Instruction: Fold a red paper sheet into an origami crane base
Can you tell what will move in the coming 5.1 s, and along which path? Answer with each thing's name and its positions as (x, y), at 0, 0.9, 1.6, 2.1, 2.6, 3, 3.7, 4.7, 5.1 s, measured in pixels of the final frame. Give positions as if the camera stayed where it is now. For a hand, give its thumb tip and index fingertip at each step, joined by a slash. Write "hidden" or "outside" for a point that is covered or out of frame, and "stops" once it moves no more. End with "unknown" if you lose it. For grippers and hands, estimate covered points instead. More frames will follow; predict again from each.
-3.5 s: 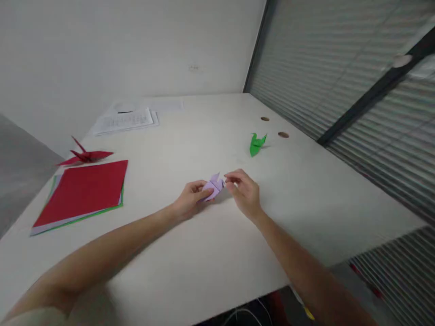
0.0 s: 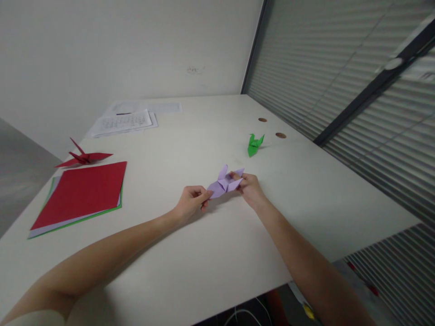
left hand: (214, 190)/(207, 202) (220, 197)/(218, 196) (219, 192)/(212, 203) (215, 189)/(213, 202) (215, 189)/(212, 202) (216, 190)/(213, 202) (217, 192)/(213, 196) (216, 192)/(218, 214) (220, 199)/(217, 211)
right hand: (229, 173)/(231, 179) (220, 184)/(222, 186) (220, 181)/(219, 185) (223, 178)/(224, 185) (222, 178)/(223, 185) (223, 176)/(223, 182) (222, 180)/(221, 183) (224, 178)/(227, 183) (226, 175)/(229, 181)

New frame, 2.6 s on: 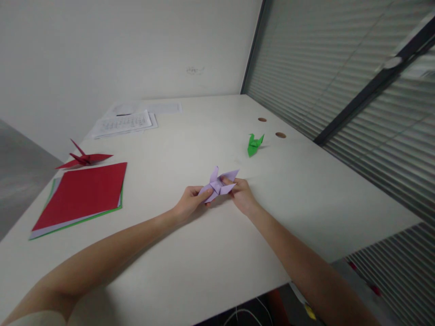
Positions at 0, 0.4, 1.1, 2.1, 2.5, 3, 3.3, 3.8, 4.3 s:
lilac origami crane: (217, 187) (218, 186) (217, 187) (227, 189) (224, 185) (244, 160) (282, 146) (267, 149) (267, 149)
left hand: (213, 190)/(211, 202) (214, 190)/(212, 202) (216, 193)/(212, 196) (215, 193)/(216, 214) (218, 199)/(216, 211) (205, 180)/(208, 198) (206, 182)/(209, 200) (211, 188)/(212, 205) (160, 210)/(168, 204)
right hand: (221, 179)/(222, 185) (222, 177)/(222, 183) (220, 180)/(219, 183) (223, 178)/(225, 184) (225, 176)/(228, 181) (251, 165)/(252, 164) (283, 153)/(286, 152) (226, 171)/(227, 171) (221, 178)/(221, 178)

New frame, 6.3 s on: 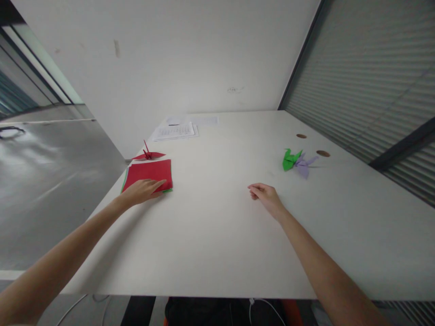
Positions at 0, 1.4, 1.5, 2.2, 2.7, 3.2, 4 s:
red paper sheet: (150, 174) (202, 183) (208, 184) (237, 200) (233, 193) (229, 188) (233, 193)
right hand: (249, 187)/(248, 189) (254, 184)/(243, 180) (264, 179)/(244, 177) (246, 196)/(239, 189) (236, 221)/(230, 207) (249, 224)/(236, 203) (260, 206)/(246, 200)

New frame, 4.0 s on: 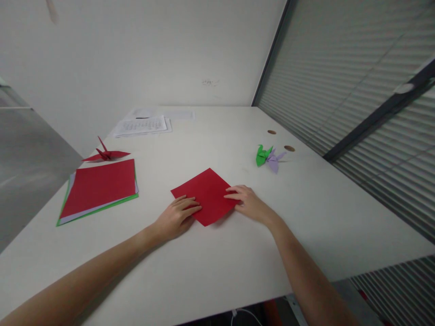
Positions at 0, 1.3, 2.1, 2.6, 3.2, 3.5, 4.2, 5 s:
red paper sheet: (207, 195) (215, 204) (217, 215) stops
left hand: (192, 215)/(202, 208) (206, 238)/(219, 228) (215, 293)/(231, 248) (223, 315)/(226, 251) (223, 304)/(223, 247) (223, 294)/(219, 240) (222, 283)/(216, 244) (221, 282)/(215, 244)
right hand: (236, 204)/(222, 199) (236, 190)/(235, 194) (227, 188)/(227, 190) (226, 186)/(228, 188) (223, 188)/(227, 187) stops

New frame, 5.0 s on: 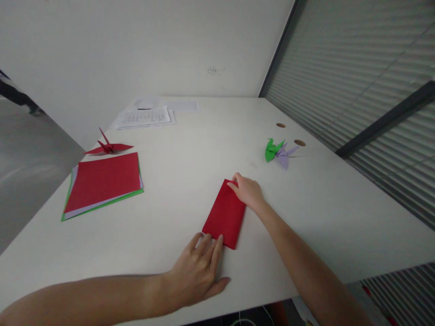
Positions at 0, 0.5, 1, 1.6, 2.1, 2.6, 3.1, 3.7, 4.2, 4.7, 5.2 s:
left hand: (229, 280)/(223, 241) (230, 278)/(223, 242) (230, 279)/(223, 242) (232, 293)/(232, 247) (232, 291)/(230, 247) (232, 289)/(228, 245) (231, 288)/(226, 246) (231, 288)/(225, 247) stops

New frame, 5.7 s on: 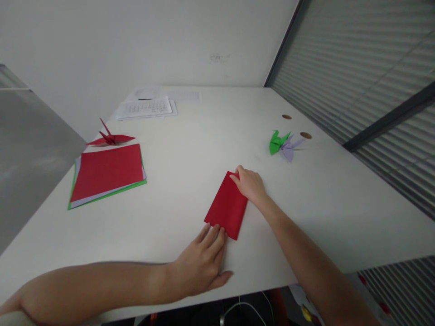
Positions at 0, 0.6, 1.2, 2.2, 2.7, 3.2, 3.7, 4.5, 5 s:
left hand: (232, 275)/(227, 241) (232, 274)/(225, 239) (233, 275)/(225, 240) (231, 274)/(232, 236) (230, 274)/(237, 236) (231, 273)/(240, 237) stops

